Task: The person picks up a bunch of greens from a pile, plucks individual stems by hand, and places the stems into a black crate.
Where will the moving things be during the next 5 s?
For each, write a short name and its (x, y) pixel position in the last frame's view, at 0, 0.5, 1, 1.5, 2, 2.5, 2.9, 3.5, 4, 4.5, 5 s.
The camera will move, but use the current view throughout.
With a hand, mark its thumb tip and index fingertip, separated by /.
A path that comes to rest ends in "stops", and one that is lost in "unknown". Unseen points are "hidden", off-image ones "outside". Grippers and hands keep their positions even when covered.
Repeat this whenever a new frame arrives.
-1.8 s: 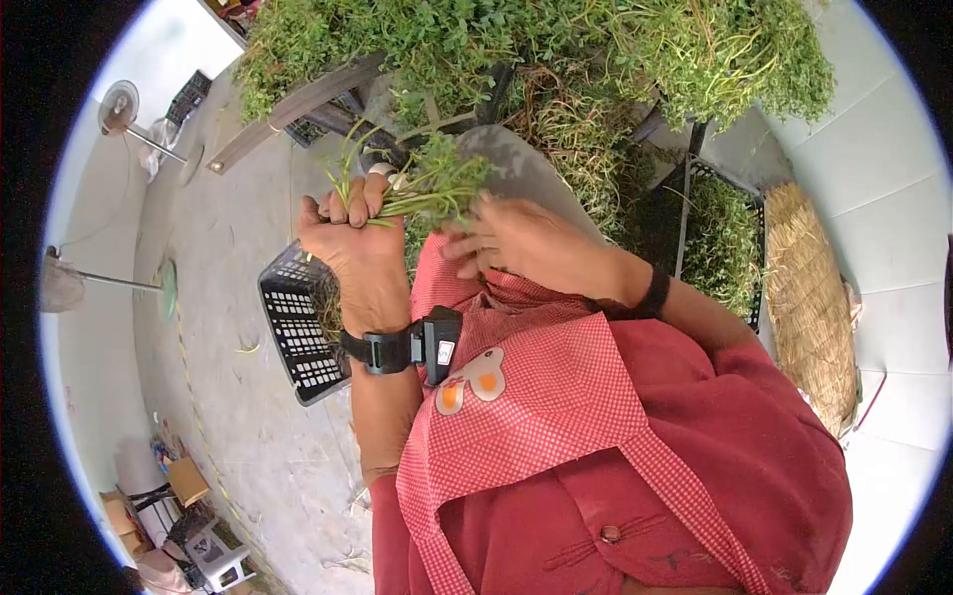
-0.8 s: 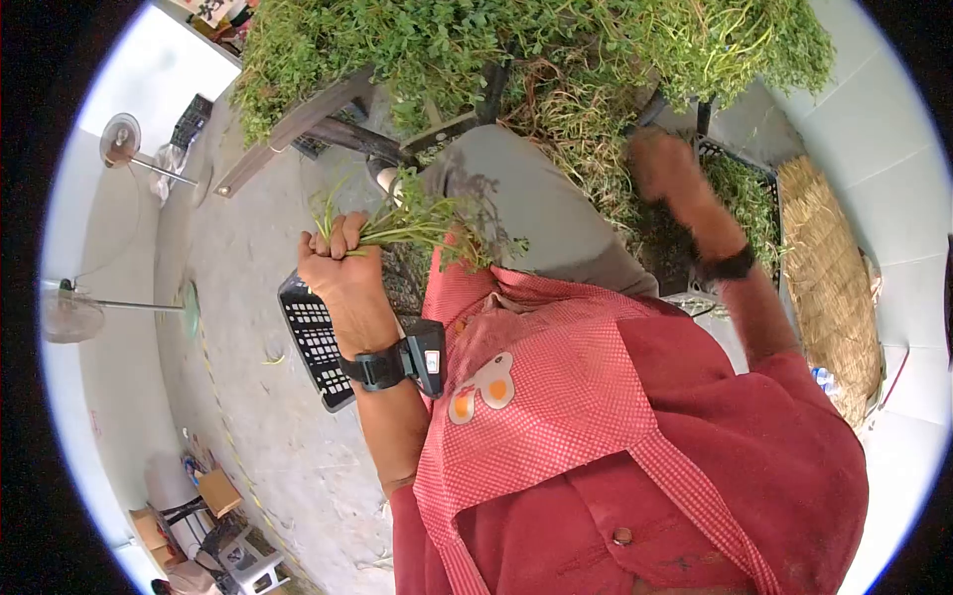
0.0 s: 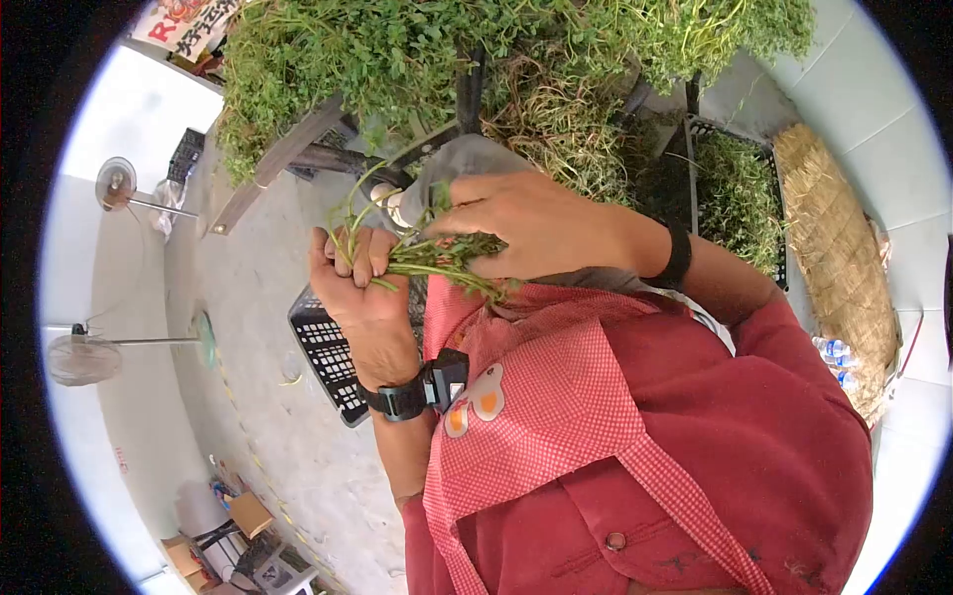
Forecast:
bunch of green stems: (411, 260) (421, 266) (426, 267) (417, 267) (413, 268) (444, 255) (429, 261) (421, 277) (403, 269) (424, 276) (402, 284)
left hand: (314, 229)/(324, 260) (327, 208)/(338, 247) (329, 216)/(354, 250) (319, 229)/(336, 257) (327, 226)/(347, 259) (354, 215)/(371, 259) (330, 219)/(347, 260) (338, 235)/(350, 271) (325, 228)/(353, 264) (332, 223)/(357, 262) (304, 239)/(320, 280)
right hand: (480, 258)/(448, 234) (471, 279)/(450, 249) (448, 257)/(453, 228) (458, 250)/(447, 226) (455, 255)/(468, 243) (522, 158)/(518, 146) (708, 150)/(715, 141) (477, 260)/(485, 242) (488, 200)/(471, 207) (439, 245)/(448, 220) (468, 222)/(472, 232)

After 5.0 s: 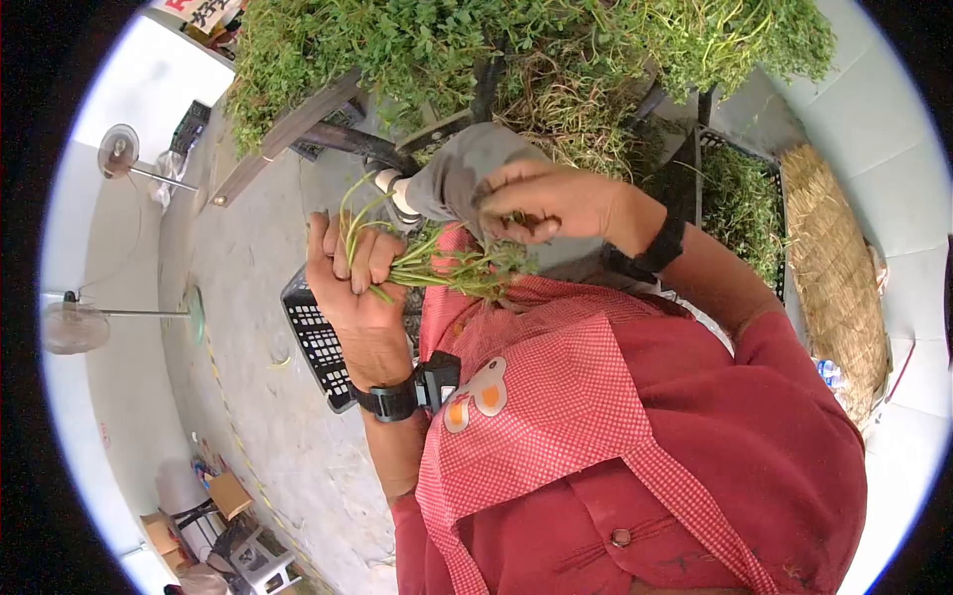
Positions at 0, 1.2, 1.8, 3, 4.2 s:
bunch of green stems: (410, 268) (389, 252) (400, 257) (383, 244) (405, 244)
left hand: (311, 213)/(325, 256) (310, 235)/(316, 269) (318, 230)/(324, 266) (316, 234)/(322, 263) (334, 227)/(348, 254)
right hand: (484, 209)/(486, 221) (553, 171)/(537, 184) (469, 259)/(469, 236) (483, 203)/(475, 210) (450, 248)/(465, 244)

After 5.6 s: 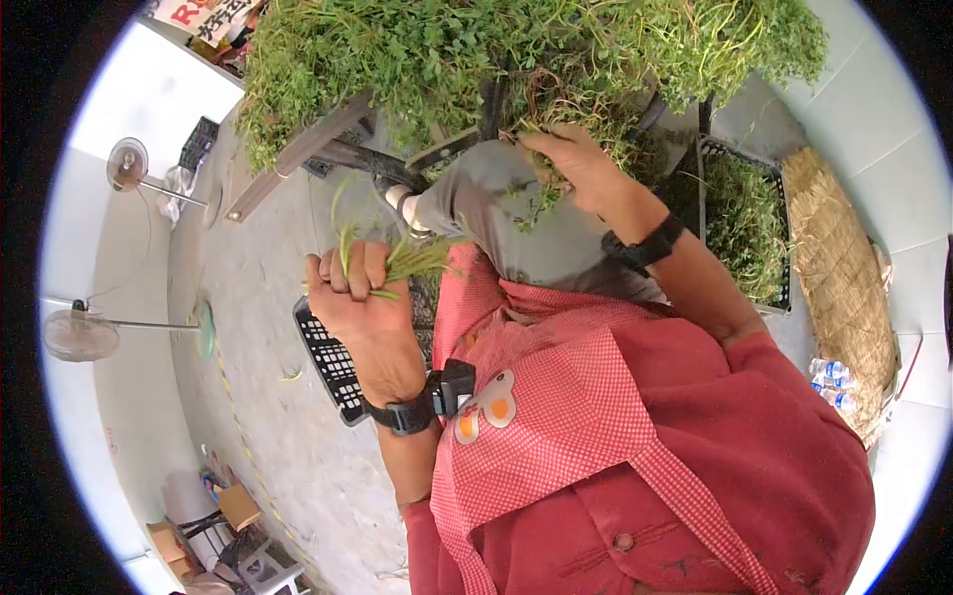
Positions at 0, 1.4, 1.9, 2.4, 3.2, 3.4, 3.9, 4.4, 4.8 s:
bunch of green stems: (390, 262) (413, 239) (425, 237) (426, 250) (405, 253) (394, 252) (414, 251) (396, 260) (402, 254)
left hand: (309, 254)/(330, 288) (355, 223)/(369, 229) (361, 229)/(382, 230) (364, 227)/(387, 253) (363, 236)/(364, 226) (338, 242)/(346, 261) (354, 233)/(382, 254) (342, 247)/(354, 268) (340, 240)/(361, 252)
right hand: (528, 146)/(527, 161) (670, 167)/(663, 159) (458, 245)/(452, 243) (468, 276)/(470, 262) (527, 333)/(522, 322) (507, 283)/(514, 304) (458, 245)/(463, 269) (700, 157)/(700, 154) (510, 293)/(501, 293)

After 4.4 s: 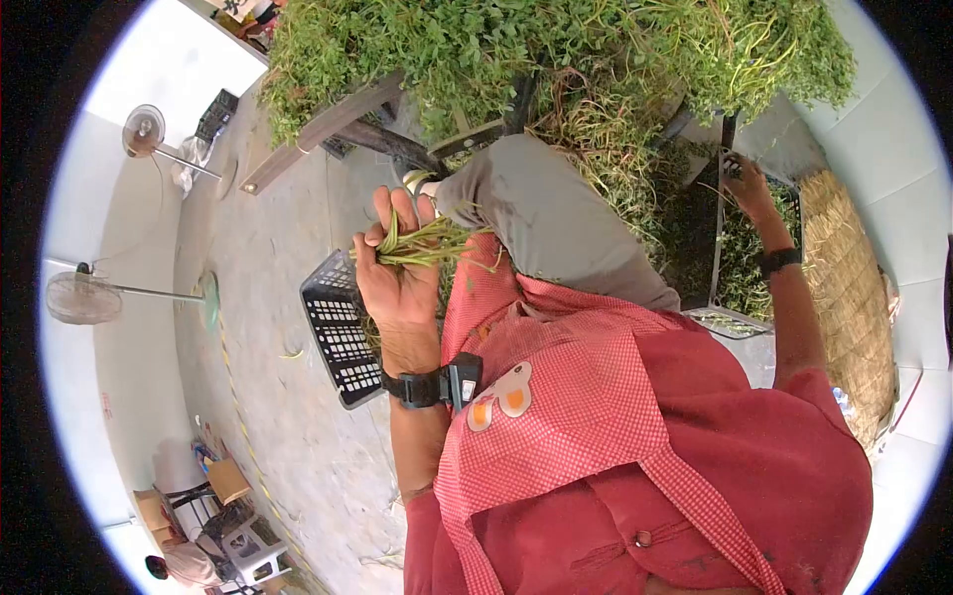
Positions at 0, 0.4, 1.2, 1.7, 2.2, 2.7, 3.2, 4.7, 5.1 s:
bunch of green stems: (417, 245) (419, 242) (421, 263) (440, 261) (460, 252) (449, 239) (421, 260) (418, 245) (446, 246)
left hand: (362, 227)/(373, 250) (361, 220)/(383, 234) (358, 218)/(384, 262) (378, 208)/(416, 253) (440, 211)/(468, 240) (425, 213)/(454, 221) (362, 236)/(382, 248) (356, 222)/(381, 232) (380, 220)/(411, 231)
right hand: (724, 171)/(724, 168) (532, 289)/(523, 287) (596, 244)/(585, 238) (577, 182)/(554, 151) (469, 290)/(487, 288) (480, 266)/(475, 236) (557, 202)/(547, 190) (518, 258)/(513, 273) (469, 281)/(477, 292)

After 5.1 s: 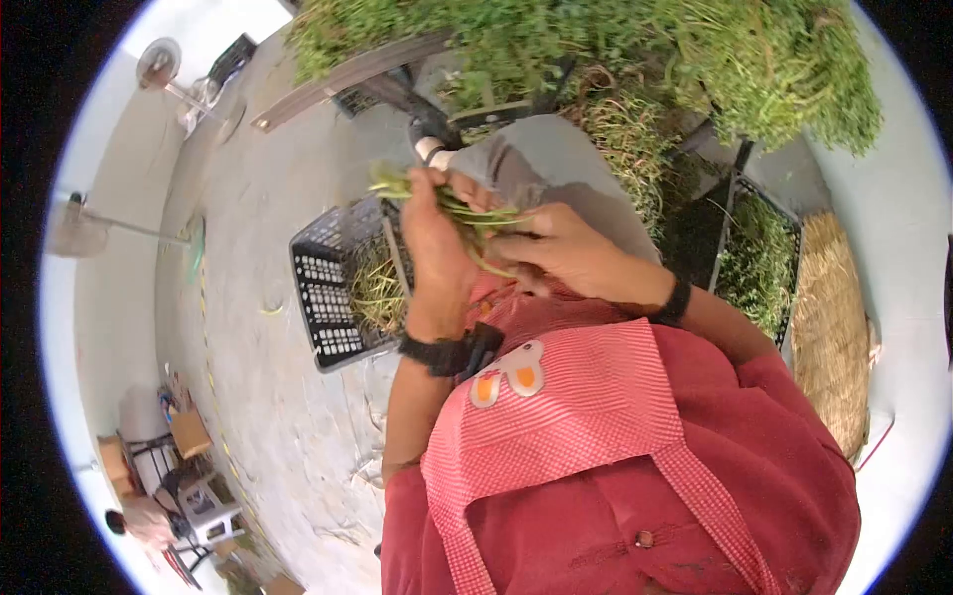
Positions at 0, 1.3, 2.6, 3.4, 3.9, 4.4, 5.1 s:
bunch of green stems: (462, 213) (395, 287) hidden hidden hidden hidden hidden
left hand: (410, 168)/(442, 185) (422, 328)/(423, 327) (557, 220)/(554, 216) (468, 301)/(457, 269) (469, 288)/(457, 273) (457, 305)/(458, 276) (497, 227)/(491, 207)
right hand: (497, 245)/(501, 259) (782, 264)/(789, 243) (675, 233)/(669, 237) (694, 122)/(686, 131) outside (772, 14)/(768, 15) (704, 10)/outside

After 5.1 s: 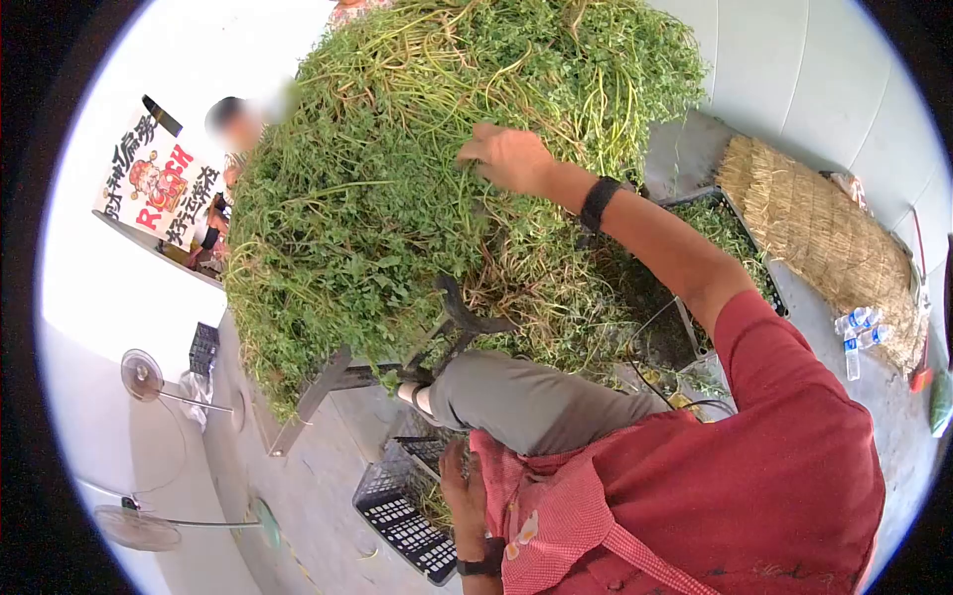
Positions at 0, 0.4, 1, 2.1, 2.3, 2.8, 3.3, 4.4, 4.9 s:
leafy green sprig: hidden hidden (401, 304) (458, 466) (461, 469) (468, 471) (473, 483) (487, 473) (478, 475)
left hand: (477, 460)/(464, 446) (497, 456)/(488, 437) (468, 423)/(462, 403) (413, 479)/(421, 464) (430, 475)/(429, 455) (463, 463)/(455, 444) (454, 474)/(459, 467) (492, 459)/(485, 445) (440, 471)/(447, 455)
right hand: (481, 168)/(459, 161) (470, 174)/(455, 176) (427, 276)/(419, 261) (495, 454)/(480, 438) (485, 391)/(485, 393) (458, 451)/(452, 452) (460, 399)/(465, 402) (481, 346)/(510, 394) (493, 336)/(475, 379)

